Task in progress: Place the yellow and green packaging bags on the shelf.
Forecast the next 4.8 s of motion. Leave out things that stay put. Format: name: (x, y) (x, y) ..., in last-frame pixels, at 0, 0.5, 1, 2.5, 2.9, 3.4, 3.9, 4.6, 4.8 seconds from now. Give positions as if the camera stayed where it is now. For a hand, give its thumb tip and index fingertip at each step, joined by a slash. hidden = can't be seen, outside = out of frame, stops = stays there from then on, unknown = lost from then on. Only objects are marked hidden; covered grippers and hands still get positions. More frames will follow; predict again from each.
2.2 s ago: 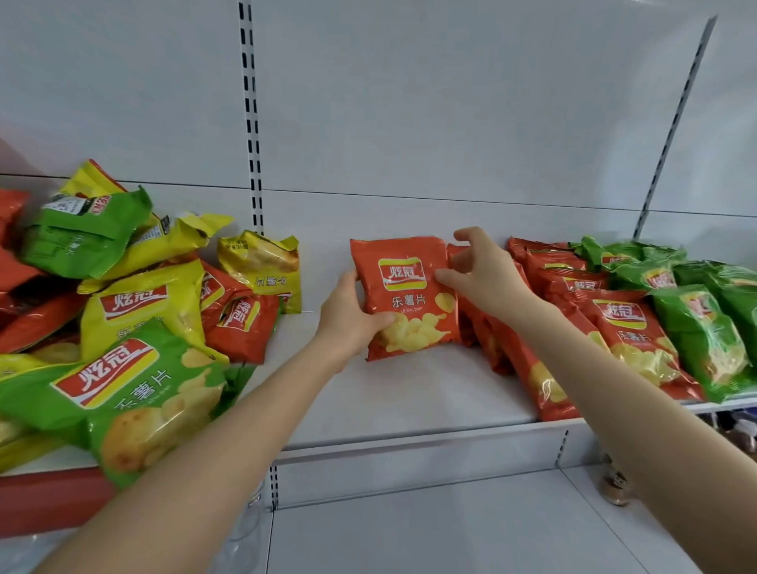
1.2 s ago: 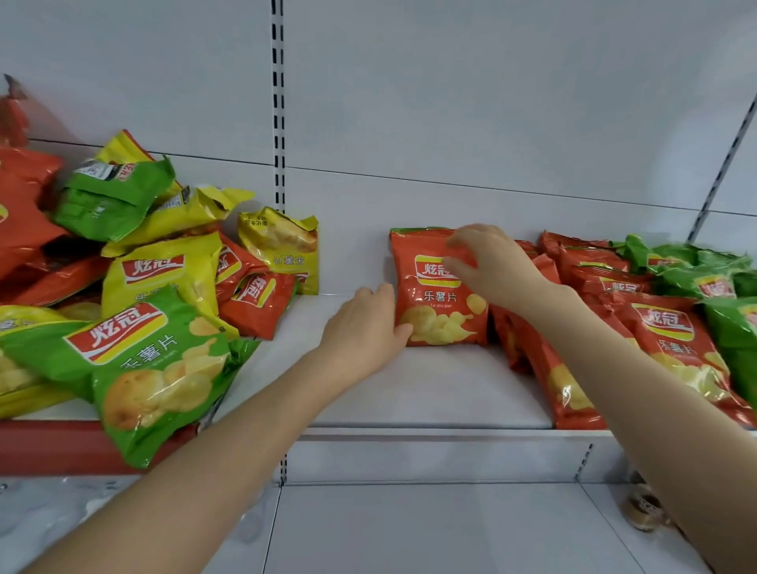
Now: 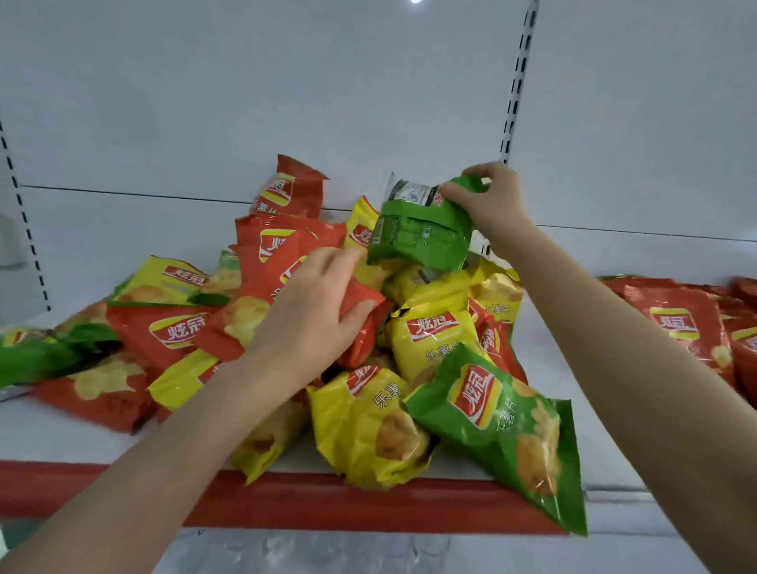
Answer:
green chip bag: (423, 225) (408, 193) (349, 167) (392, 143) (332, 160) (242, 178) (570, 199) outside outside
yellow chip bag: (432, 284) (432, 284) (473, 197) (414, 193) (365, 186) (313, 198) (574, 221) outside outside
yellow chip bag: (497, 292) (497, 292) (497, 292) (475, 210) (447, 216) (421, 248) (755, 305) outside outside
green chip bag: (503, 426) (503, 426) (503, 426) (503, 426) (503, 426) (506, 425) outside hidden outside
left hand: (369, 299)/(359, 245) (398, 214)/(384, 170) (341, 173)/(318, 137) (457, 159)/(381, 140) (433, 211)/(349, 177) (376, 236)/(305, 199) (687, 282)/(544, 203) outside outside
right hand: (438, 184)/(460, 173) (491, 152)/(491, 170) (526, 187)/(530, 157) (491, 168)/(513, 173) (475, 162)/(488, 167) (524, 403)/(575, 405) outside unknown

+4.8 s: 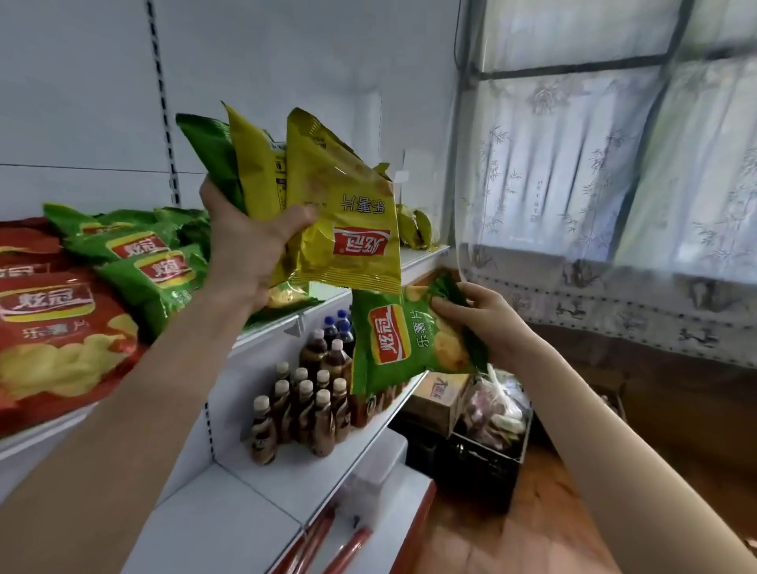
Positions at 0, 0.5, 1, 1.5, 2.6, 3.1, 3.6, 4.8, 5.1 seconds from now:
green chip bag: (213, 154) (306, 130) (248, 122) (182, 116) (288, 129) (327, 174) (305, 183) (324, 201) (333, 202)
yellow chip bag: (259, 169) (330, 143) (268, 133) (202, 123) (299, 145) (343, 189) (325, 192) (343, 209) (353, 213)
yellow chip bag: (343, 207) (384, 165) (336, 156) (287, 150) (355, 167) (392, 204) (388, 211) (388, 217) (397, 212)
green chip bag: (414, 335) (421, 255) (363, 228) (274, 225) (255, 238) stops
left hand: (310, 203)/(240, 169) (365, 163)/(312, 137) (305, 154)/(245, 136) (244, 144)/(179, 126) (330, 163)/(280, 134) (364, 194)/(323, 179) (338, 211)/(314, 195) (367, 208)/(320, 204) (367, 223)/(337, 208)
right hand: (427, 304)/(430, 297) (426, 236)/(431, 224) (363, 221)/(370, 218) (287, 236)/(281, 221) (334, 161)/(327, 154) (366, 202)/(364, 181) (371, 195)/(360, 190) (380, 217)/(376, 205) (393, 209)/(387, 194)

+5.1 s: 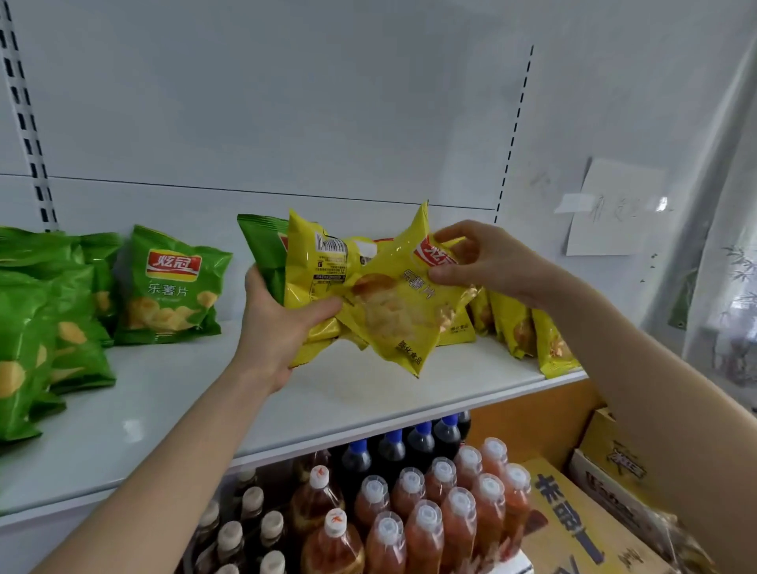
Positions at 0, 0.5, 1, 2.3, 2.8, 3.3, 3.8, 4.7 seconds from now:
green chip bag: (265, 249) (252, 265) (265, 268) (257, 266) (281, 263) (315, 262) (289, 262) (366, 247)
yellow chip bag: (319, 275) (317, 289) (328, 291) (325, 290) (347, 292) (363, 288) (377, 275) (421, 298)
yellow chip bag: (405, 292) (457, 310) (457, 322) (439, 294) (448, 302) (481, 315) stops
left hand: (340, 303)/(292, 260) (323, 294)/(276, 273) (333, 297)/(284, 276) (330, 294)/(277, 271) (350, 300)/(309, 271) (382, 296)/(314, 254) (360, 293)/(309, 258) (400, 295)/(352, 241)
right hand: (424, 278)/(428, 242) (440, 293)/(426, 254) (434, 317)/(444, 286) (411, 308)/(412, 275) (426, 310)/(419, 272) (350, 250)/(365, 232) (418, 222)/(404, 226) (408, 291)/(413, 256)

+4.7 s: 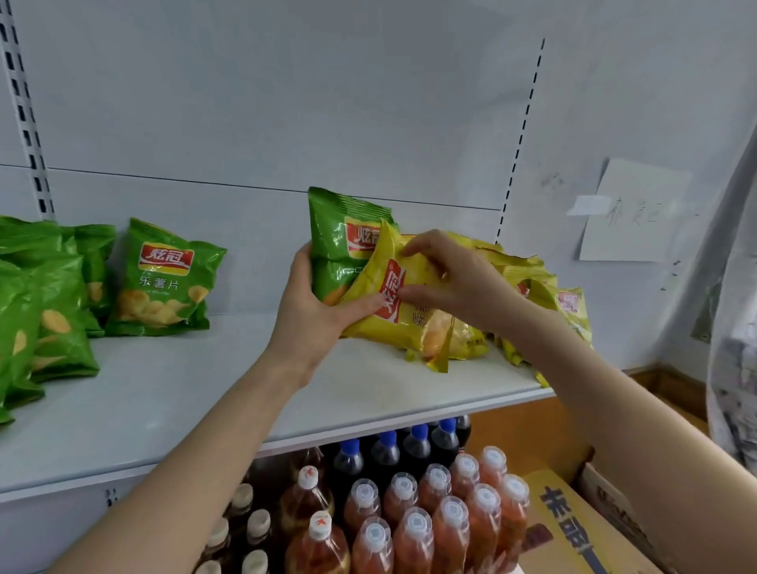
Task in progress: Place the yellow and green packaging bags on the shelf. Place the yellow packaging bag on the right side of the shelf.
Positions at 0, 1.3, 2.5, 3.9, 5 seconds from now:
green chip bag: (344, 243) (357, 287) (202, 288) (54, 314) hidden
yellow chip bag: (402, 298) (463, 321) (441, 272) hidden hidden
left hand: (382, 294)/(336, 238) (360, 296)/(339, 273) (185, 311)/(142, 269) (88, 426)/(56, 468) unknown
right hand: (392, 291)/(399, 255) (438, 340)/(420, 300) (246, 267)/(249, 260) (78, 202)/(82, 200) unknown

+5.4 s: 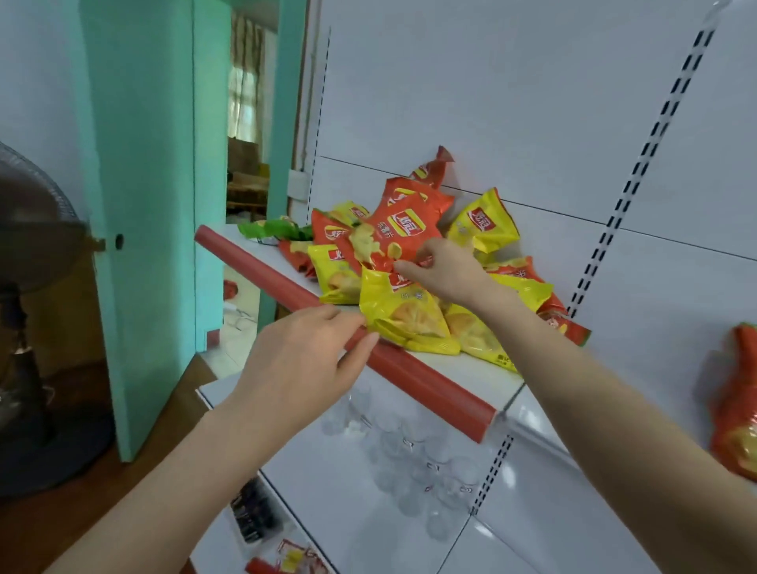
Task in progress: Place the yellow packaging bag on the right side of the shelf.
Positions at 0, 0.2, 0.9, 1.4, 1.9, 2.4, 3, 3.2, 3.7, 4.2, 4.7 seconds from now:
yellow chip bag: (406, 311) (400, 312) (373, 282) (388, 251) (360, 195) (331, 159) (380, 167) (397, 181) (375, 228) (357, 223) (292, 193)
yellow chip bag: (497, 317) (497, 317) (484, 314) (443, 273) (403, 229) (375, 186) (418, 194) (429, 208) (396, 241) (369, 236) (302, 201)
yellow chip bag: (483, 225) (483, 225) (483, 225) (483, 225) (483, 225) (483, 231) (571, 195) (524, 235) (461, 260) (421, 262) (352, 226)
left hand: (373, 331)/(356, 339) (356, 289)/(346, 281) (376, 289)/(377, 254) (404, 243)/(416, 231) (409, 231)/(379, 177) (379, 190)/(354, 146) (423, 196)/(399, 152) (445, 216)/(412, 161) (423, 269)/(394, 205) (389, 266)/(378, 201) (316, 226)/(322, 179)
right hand: (392, 261)/(416, 265) (384, 297)/(405, 283) (473, 308)/(526, 303) (444, 274)/(480, 248) (440, 225)/(454, 209) (485, 233)/(516, 232) (609, 203)/(612, 187) (551, 227)/(566, 205) (505, 237)/(520, 225) (461, 232)/(490, 230) (382, 188)/(422, 191)

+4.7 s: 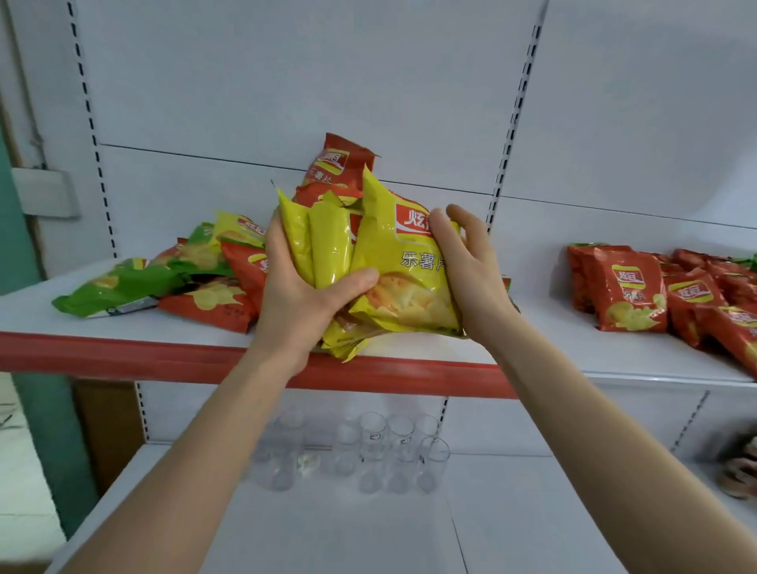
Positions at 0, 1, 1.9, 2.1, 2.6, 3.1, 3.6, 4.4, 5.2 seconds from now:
yellow chip bag: (296, 237) outside outside outside outside outside outside outside outside
yellow chip bag: (331, 246) outside outside outside outside outside outside outside outside
yellow chip bag: (405, 260) outside outside outside outside outside outside outside outside
left hand: (381, 275)/(301, 203) outside outside outside outside outside outside outside outside
right hand: (432, 209)/(445, 200) outside outside outside outside outside outside outside outside

